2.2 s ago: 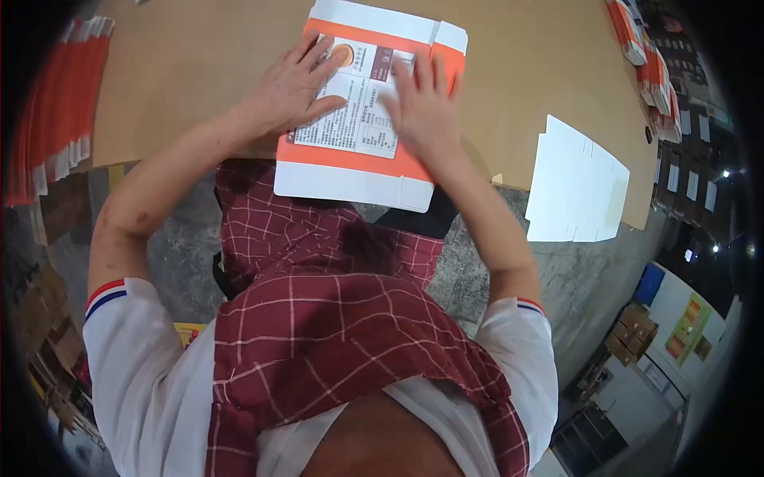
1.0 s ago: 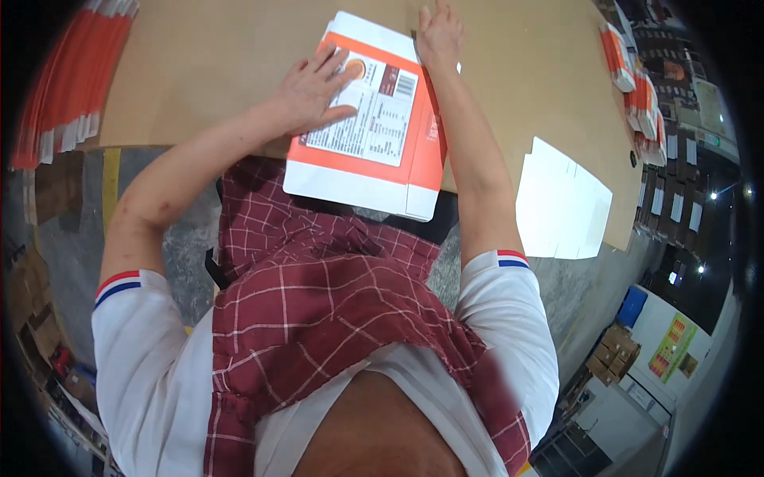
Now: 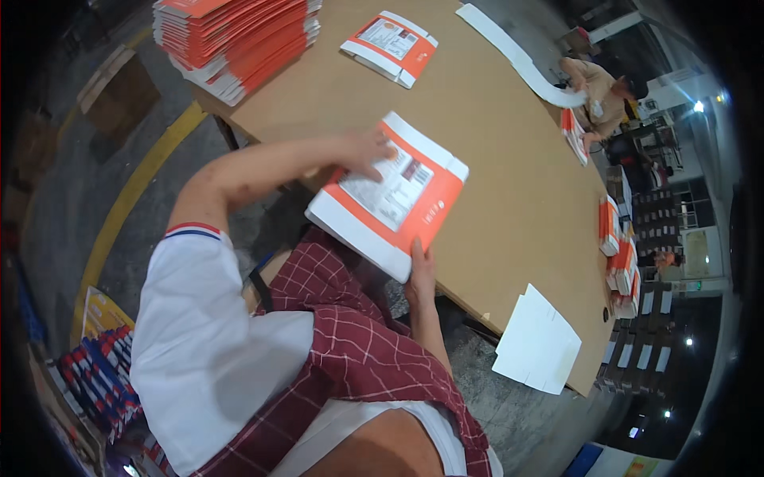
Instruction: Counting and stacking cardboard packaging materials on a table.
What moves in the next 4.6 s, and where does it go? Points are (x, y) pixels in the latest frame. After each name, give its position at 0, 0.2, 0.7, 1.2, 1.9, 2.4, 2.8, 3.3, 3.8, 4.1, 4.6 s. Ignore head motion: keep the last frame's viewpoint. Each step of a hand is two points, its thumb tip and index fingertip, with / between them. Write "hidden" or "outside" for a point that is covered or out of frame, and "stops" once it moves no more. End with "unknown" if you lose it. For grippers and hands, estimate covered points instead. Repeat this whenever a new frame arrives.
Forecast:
stack of folded orange cartons: (390, 194) (331, 135) (299, 98) (272, 78) stops
orange and white carton: hidden hidden (555, 340) (544, 341) (438, 223) (427, 230) (414, 223) (426, 233) (430, 234) (393, 218) hidden
orange and white carton: hidden hidden hidden hidden hidden hidden hidden (543, 338) (510, 307) (466, 242) (430, 237)
left hand: (376, 181)/(392, 152) (311, 120)/(330, 94) (300, 74)/(321, 50) (400, 230)/(430, 216) (407, 197)/(412, 163) (400, 220)/(409, 185) (400, 220)/(412, 184) (410, 229)/(422, 195) (417, 231)/(428, 198) (427, 190)/(426, 173) (418, 213)/(423, 183)
right hand: (417, 239)/(417, 232) (348, 178)/(358, 172) (431, 243)/(436, 234) (478, 328)/(489, 318) (419, 263)/(429, 247) (458, 310)/(439, 292) (468, 232)/(467, 227) (458, 312)/(480, 302) (475, 326)/(492, 309) (457, 299)/(476, 282) (466, 301)/(479, 298)

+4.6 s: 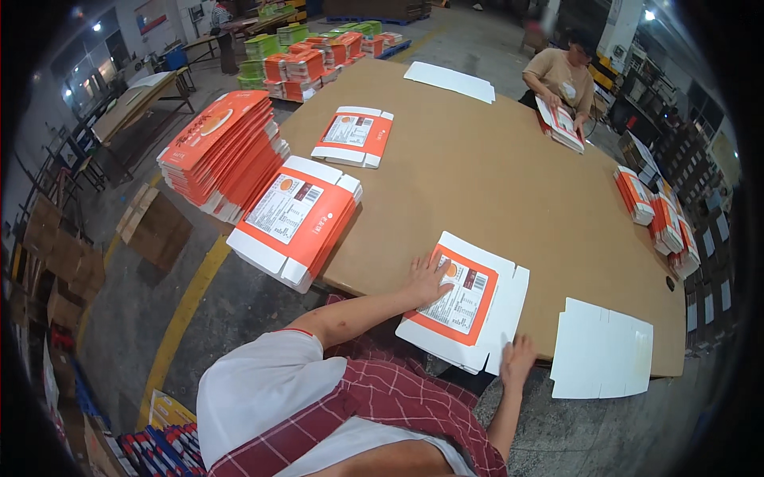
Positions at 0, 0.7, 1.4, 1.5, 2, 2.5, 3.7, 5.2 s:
orange and white carton: (461, 303) (463, 301) (460, 303) (464, 308) (447, 291) hidden hidden hidden
orange and white carton: hidden hidden (605, 348) (604, 357) (511, 296) (465, 304) (457, 303) hidden
orange and white carton: hidden hidden hidden hidden hidden hidden (602, 352) (453, 305)
left hand: (449, 287)/(445, 261) (455, 292)/(452, 266) (455, 287)/(449, 260) (460, 293)/(456, 266) (451, 273)/(446, 251) (449, 274)/(444, 247) (444, 273)/(443, 249) (445, 267)/(443, 247)
right hand: (515, 343)/(527, 337) (460, 366)/(475, 345) (552, 384)/(575, 363) (553, 386)/(570, 371) (512, 343)/(530, 328) (464, 345)/(473, 335) (528, 368)/(551, 353) (498, 298)/(510, 287)

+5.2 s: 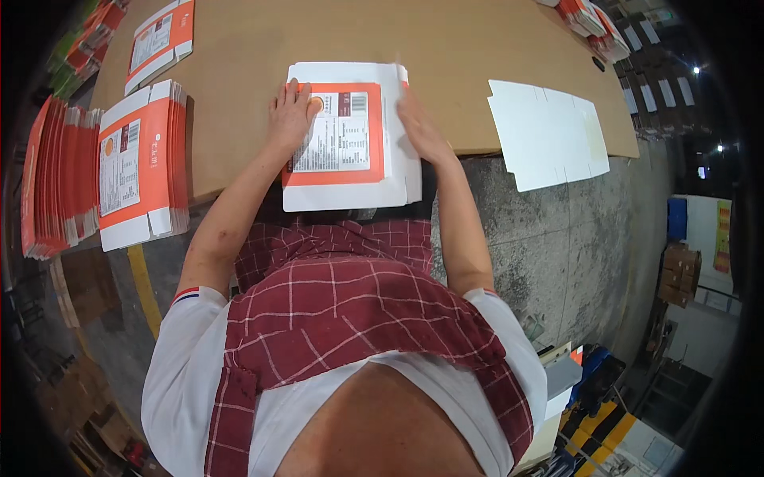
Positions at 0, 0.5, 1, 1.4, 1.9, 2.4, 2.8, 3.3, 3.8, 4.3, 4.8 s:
orange and white carton: (346, 136) (352, 134) (354, 131) (312, 135) hidden hidden hidden hidden hidden hidden hidden
orange and white carton: hidden (547, 135) (530, 135) (384, 129) (351, 128) (349, 133) (346, 133) (342, 133) (338, 133) hidden hidden
orange and white carton: hidden hidden hidden hidden hidden hidden (551, 132) (555, 135) (428, 100) (363, 125) (360, 128)
left hand: (317, 102)/(305, 83) (320, 98)/(309, 81) (318, 97)/(306, 81) (317, 82)/(309, 72) (326, 99)/(303, 77) (335, 107)/(311, 84) unknown
right hand: (393, 106)/(404, 90) (420, 179)/(424, 160) (470, 153)/(476, 131) (413, 165)/(420, 142) (445, 140)/(447, 128) (382, 166)/(398, 139) (512, 171)/(525, 154) (509, 175)/(519, 154) (469, 165)/(487, 136) (401, 169)/(398, 154) (420, 97)/(422, 87)

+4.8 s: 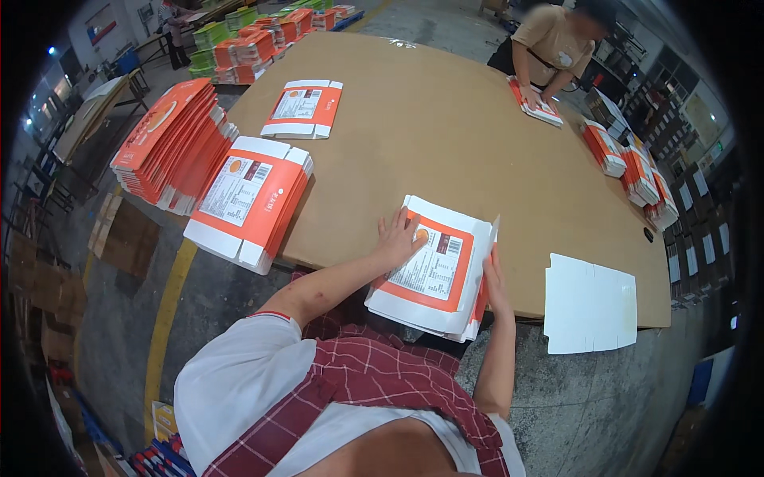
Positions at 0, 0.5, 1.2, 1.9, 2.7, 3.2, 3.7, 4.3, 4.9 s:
orange and white carton: hidden (588, 300) (541, 300) (438, 270) (433, 270) (435, 271) (437, 272) (387, 253) hidden
orange and white carton: hidden hidden hidden hidden hidden (591, 304) (590, 305) (448, 268) (445, 271)
right hand: (488, 256)/(492, 248) (481, 332)/(496, 317) (535, 319)/(560, 290) (444, 323)/(450, 304) (452, 273)/(474, 256) (533, 336)/(559, 320) (547, 332)/(555, 320) (461, 308)/(472, 292) (501, 295)/(497, 283)

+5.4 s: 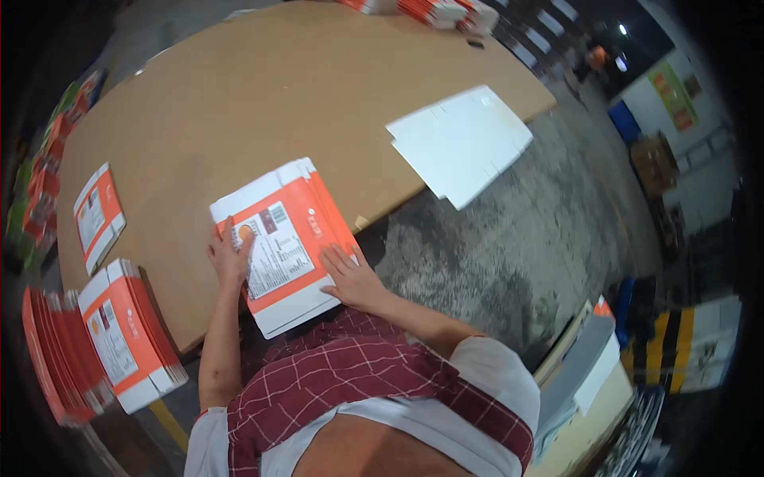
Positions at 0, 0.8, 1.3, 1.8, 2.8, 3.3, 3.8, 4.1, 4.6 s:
pile of white carton blanks: (461, 142) (451, 149) (425, 169) stops
orange and white carton: hidden hidden (419, 166) (416, 171) (324, 197) (283, 244) (281, 252) (288, 246) (290, 241)
left hand: (250, 236)/(227, 218) (231, 242)/(213, 224) (238, 236)/(218, 221) (250, 231)/(229, 216) (246, 226)/(229, 211) (235, 227)/(210, 212) (242, 236)/(221, 220) (248, 228)/(224, 213) (252, 218)/(223, 206)
right hand: (324, 276)/(327, 245) (475, 176)/(480, 168) (423, 211)/(447, 197) (374, 233)/(357, 211) (364, 239)/(357, 203) (311, 288)/(306, 281) (304, 205)/(302, 185) (301, 264)/(304, 229) (331, 246)/(339, 225)

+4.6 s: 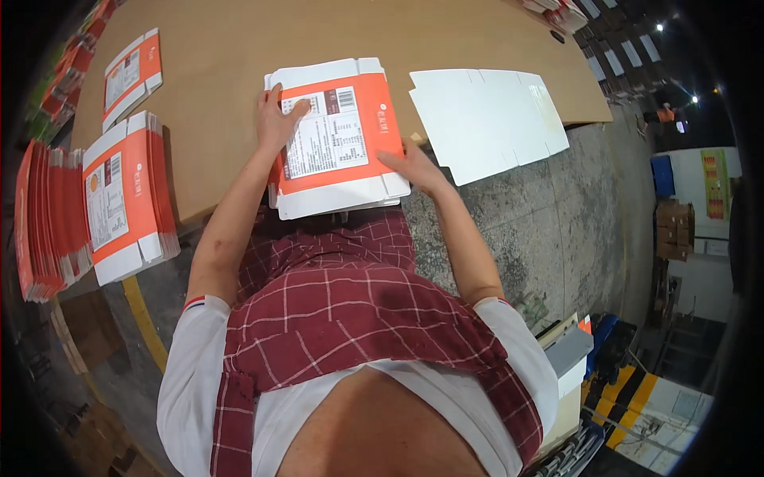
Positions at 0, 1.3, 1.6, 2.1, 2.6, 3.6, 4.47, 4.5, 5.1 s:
orange and white carton: (335, 137) (316, 117) (315, 129) (288, 136) hidden hidden hidden hidden hidden
orange and white carton: hidden (492, 117) (494, 121) (352, 112) (325, 128) (318, 135) (316, 136) (309, 138) hidden
orange and white carton: hidden hidden hidden hidden hidden (481, 113) (395, 103) (388, 102) (331, 130)
left hand: (306, 102)/(278, 84) (280, 114)/(278, 108) (283, 123)/(273, 112) (286, 117)/(269, 104) (300, 120)/(265, 97) (309, 128)/(272, 104) (301, 125)/(284, 105) (302, 125)/(286, 106) (307, 128)/(278, 103)
right hand: (379, 152)/(390, 137) (380, 121)/(392, 99) (431, 151)/(435, 126) (410, 130)/(403, 106) (369, 147)/(364, 128) (403, 169)/(411, 147) (432, 137)/(431, 102) (432, 136)/(431, 105) (423, 119)/(422, 106)

